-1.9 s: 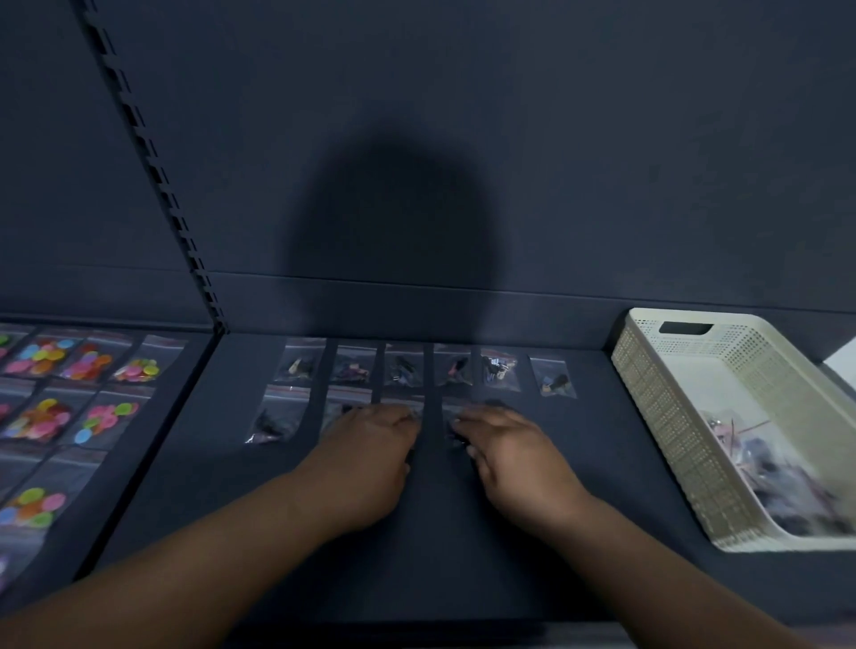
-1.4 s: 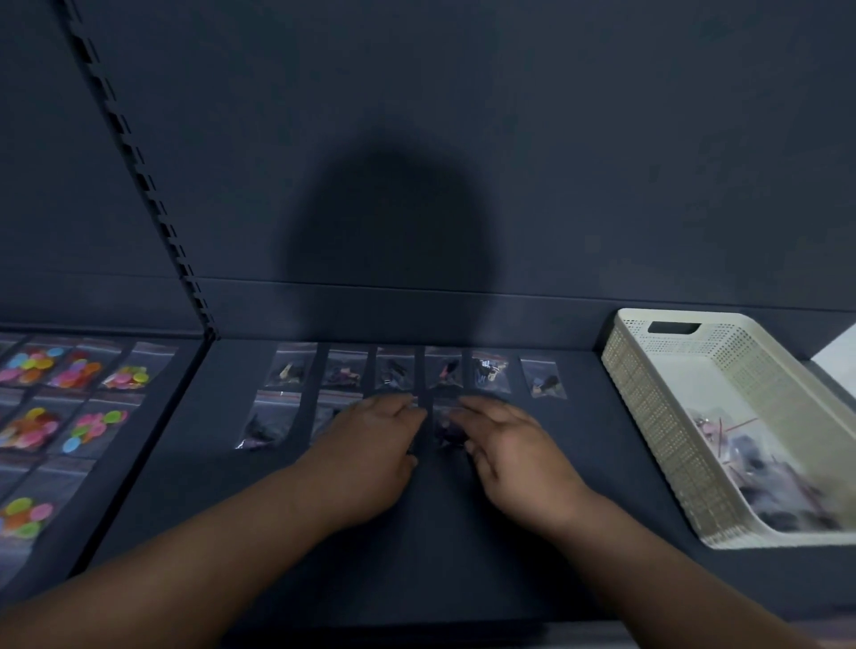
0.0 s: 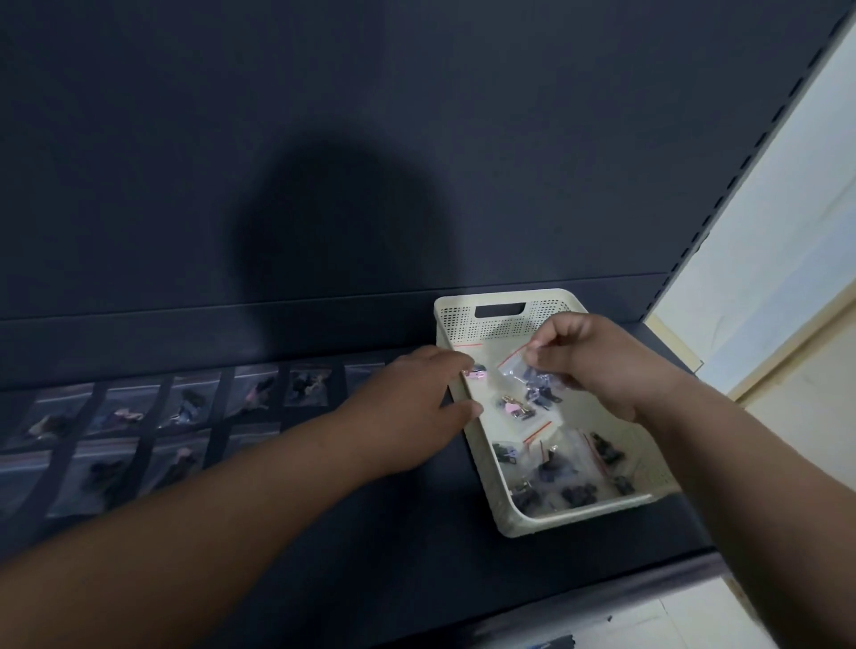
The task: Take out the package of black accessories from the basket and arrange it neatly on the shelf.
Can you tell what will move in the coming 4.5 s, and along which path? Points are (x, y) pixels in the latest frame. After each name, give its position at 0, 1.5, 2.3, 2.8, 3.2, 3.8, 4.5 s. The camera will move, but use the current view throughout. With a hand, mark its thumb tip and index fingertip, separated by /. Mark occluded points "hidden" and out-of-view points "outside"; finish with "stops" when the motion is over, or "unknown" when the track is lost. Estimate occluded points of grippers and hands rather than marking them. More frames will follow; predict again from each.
small zip bag of black accessories: (532, 379) (296, 469) (298, 447) (308, 444) (316, 442) (310, 430) (308, 434)
small zip bag of black accessories: hidden (107, 472) (140, 456) (265, 435) (351, 456) (360, 435) hidden
left hand: (481, 397)/(478, 349) (107, 459)/(94, 474) (144, 460)/(127, 467) (265, 444)/(257, 443) (306, 482)/(323, 446) (327, 484)/(339, 439) (418, 404)/(421, 344)
right hand: (524, 359)/(531, 353) (304, 437)/(312, 435) (294, 493)/(277, 460) (289, 453)/(293, 430) (372, 460)/(381, 421) (356, 481)/(359, 434) (482, 381)/(472, 345)

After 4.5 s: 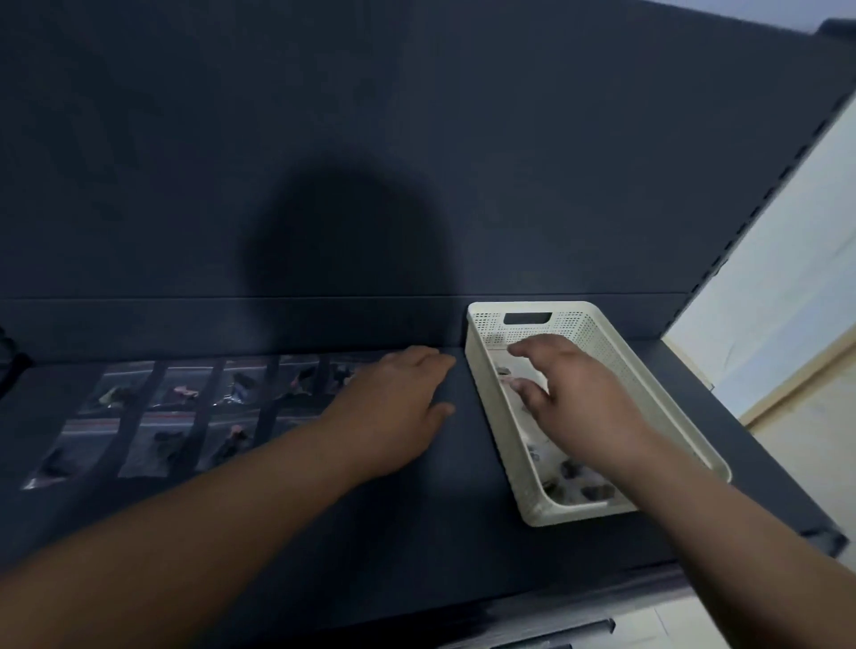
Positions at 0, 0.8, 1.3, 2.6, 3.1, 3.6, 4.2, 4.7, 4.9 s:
small zip bag of black and pink accessories: (521, 396) (521, 396) (541, 350) outside outside outside outside (30, 541) (50, 535)
small zip bag of pink and silver accessories: hidden (512, 401) (531, 367) outside outside outside outside (76, 536) (48, 545)
left hand: (458, 396)/(462, 342) (493, 392)/(486, 348) (494, 380)/(484, 370) outside outside outside outside outside/(33, 483) outside/(34, 516)
right hand: (516, 380)/(507, 347) (504, 412)/(488, 348) (513, 365)/(527, 359) (15, 520)/(10, 533) (47, 508)/(45, 505) outside outside (133, 524)/(153, 481) (83, 567)/(77, 535)

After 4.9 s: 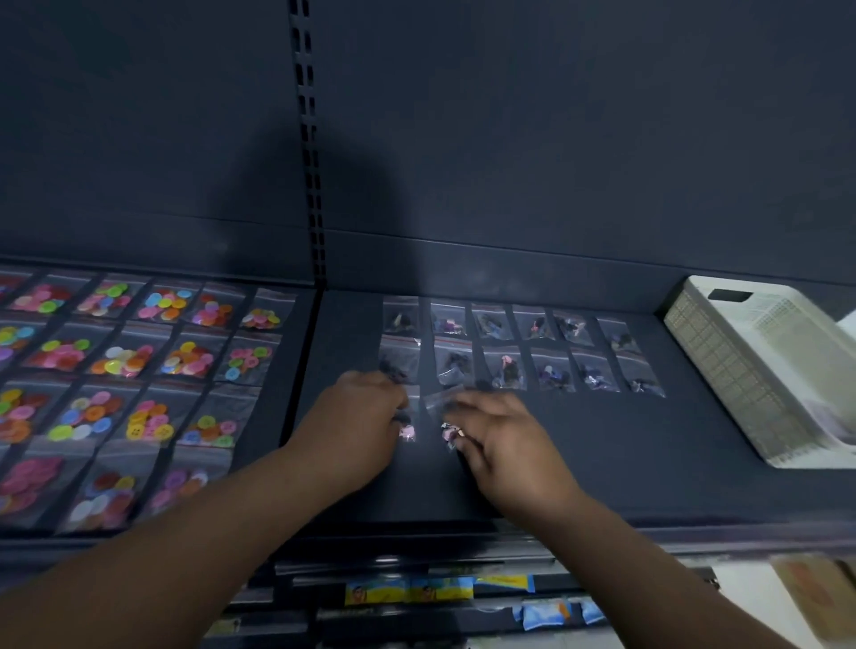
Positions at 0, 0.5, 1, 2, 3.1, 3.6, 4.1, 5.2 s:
small zip bag of black and pink accessories: (407, 419) (414, 418) (404, 418) (387, 418) stops
small zip bag of pink and silver accessories: (451, 420) (457, 419) (468, 425) stops
small zip bag of black accessories: hidden hidden hidden hidden (781, 372) (622, 416) (591, 379) (598, 376)
left hand: (395, 409)/(407, 401) (408, 417)/(419, 409) (481, 381)/(493, 355) (813, 387)/(780, 337) (740, 360)/(749, 347) (623, 402)/(609, 395) (577, 367)/(588, 373) (598, 370)/(591, 373)
right hand: (461, 442)/(441, 420) (464, 438)/(449, 411) (526, 411)/(518, 380) (802, 419)/(781, 384) (747, 328)/(749, 330) (618, 336)/(617, 335) (591, 371)/(597, 360) (585, 361)/(581, 352)

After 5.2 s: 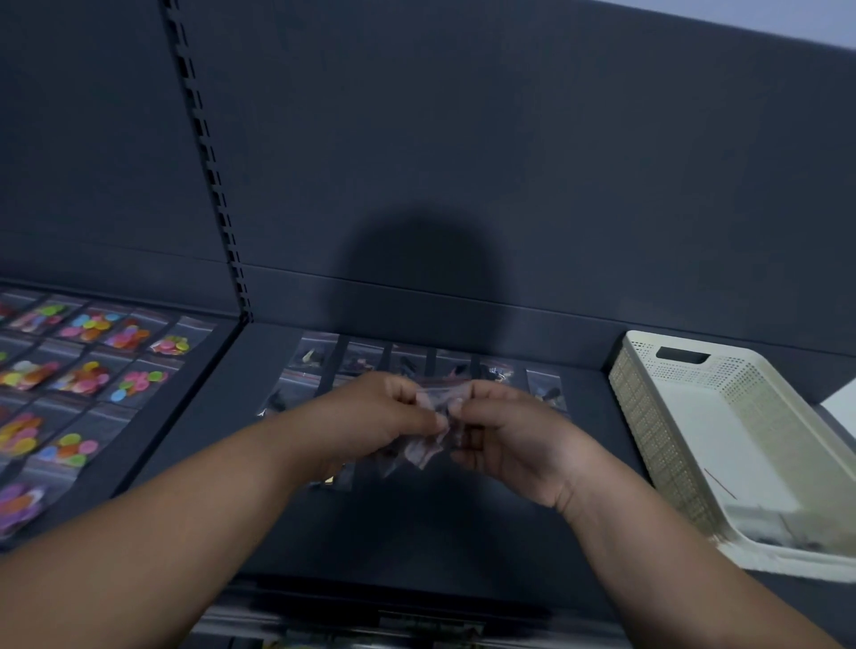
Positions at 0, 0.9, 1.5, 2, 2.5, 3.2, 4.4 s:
small zip bag of black accessories: (432, 428) (427, 414) (395, 469) (388, 468) (399, 473) stops
small zip bag of black accessories: hidden (388, 453) (324, 421) (339, 416) (400, 409) (454, 483) (461, 488)
small zip bag of black accessories: hidden hidden (319, 425) (331, 422) (383, 432) (400, 422) (458, 439)
left hand: (449, 422)/(440, 425) (426, 420)/(419, 426) (343, 386)/(333, 397) (330, 404)/(346, 396) (397, 419)/(395, 402) (397, 405)/(405, 391) (459, 434)/(471, 414)
right hand: (441, 411)/(437, 400) (443, 456)/(443, 428) (409, 461)/(410, 439) (409, 501)/(391, 478) (402, 426)/(402, 426) (474, 458)/(471, 456) (477, 446)/(475, 432)

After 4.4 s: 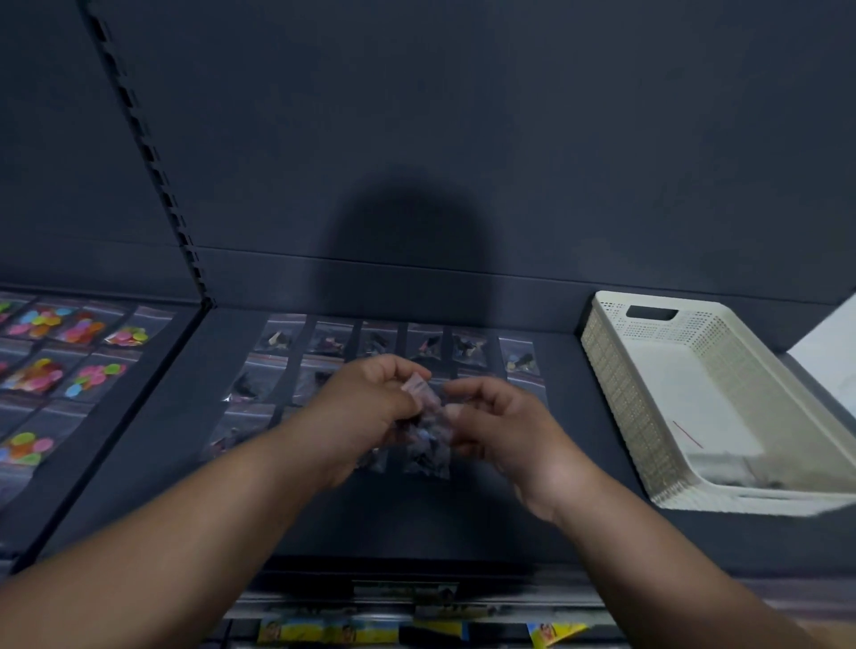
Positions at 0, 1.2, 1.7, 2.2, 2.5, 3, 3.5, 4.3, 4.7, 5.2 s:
small zip bag of black accessories: (424, 408) (483, 455) stops
small zip bag of black accessories: hidden hidden hidden hidden hidden (697, 395) (676, 378) (497, 402) (546, 450) (550, 467)
small zip bag of black accessories: hidden hidden hidden hidden hidden hidden (675, 341) (447, 357) (433, 395) (478, 404)
left hand: (424, 403)/(435, 382) (450, 444)/(452, 440) (516, 398)/(522, 355) (675, 378)/(653, 342) (671, 376)/(643, 337) (684, 357)/(664, 335) (658, 362)/(664, 339) (471, 390)/(452, 380) (458, 429)/(443, 416) (482, 431)/(470, 422)
right hand: (442, 413)/(440, 399) (496, 474)/(471, 445) (576, 419)/(559, 378) (720, 472)/(683, 418) (669, 467)/(636, 412) (698, 381)/(694, 385) (680, 346)/(678, 297) (493, 404)/(477, 380) (550, 442)/(545, 437) (556, 484)/(537, 467)

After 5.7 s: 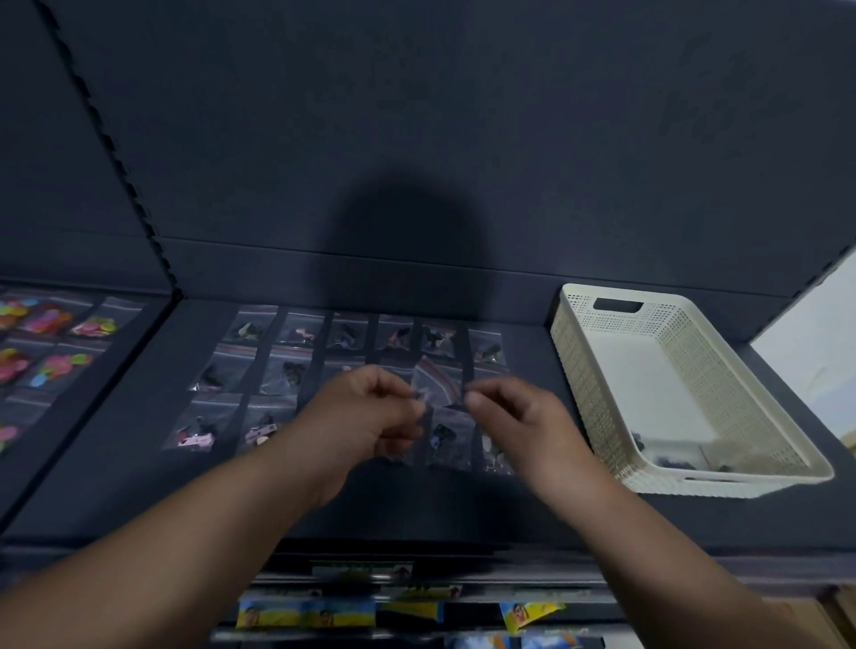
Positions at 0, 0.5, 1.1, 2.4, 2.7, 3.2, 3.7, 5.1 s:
small zip bag of black accessories: (436, 385) (339, 393) (185, 450) (140, 514) hidden hidden hidden hidden
bunch of zip bags of black accessories: (679, 458) (679, 458) (679, 458) (679, 458) (679, 458) (679, 458) (679, 458) (727, 403)
white plastic basket: (673, 389) (673, 389) (673, 389) (673, 389) (673, 389) (656, 394) (676, 369) (691, 395)
left hand: (424, 406)/(415, 397) (323, 403)/(310, 412) (182, 458)/(165, 467) (192, 445)/(214, 405) (375, 395)/(380, 357) (639, 357)/(611, 339) (633, 365)/(635, 362) (661, 369)/(648, 374)
right hand: (465, 399)/(460, 400) (354, 359)/(354, 374) (199, 446)/(203, 429) (275, 467)/(251, 447) (426, 434)/(416, 390) (698, 401)/(676, 361) (691, 422)/(666, 371) (713, 397)/(706, 392)

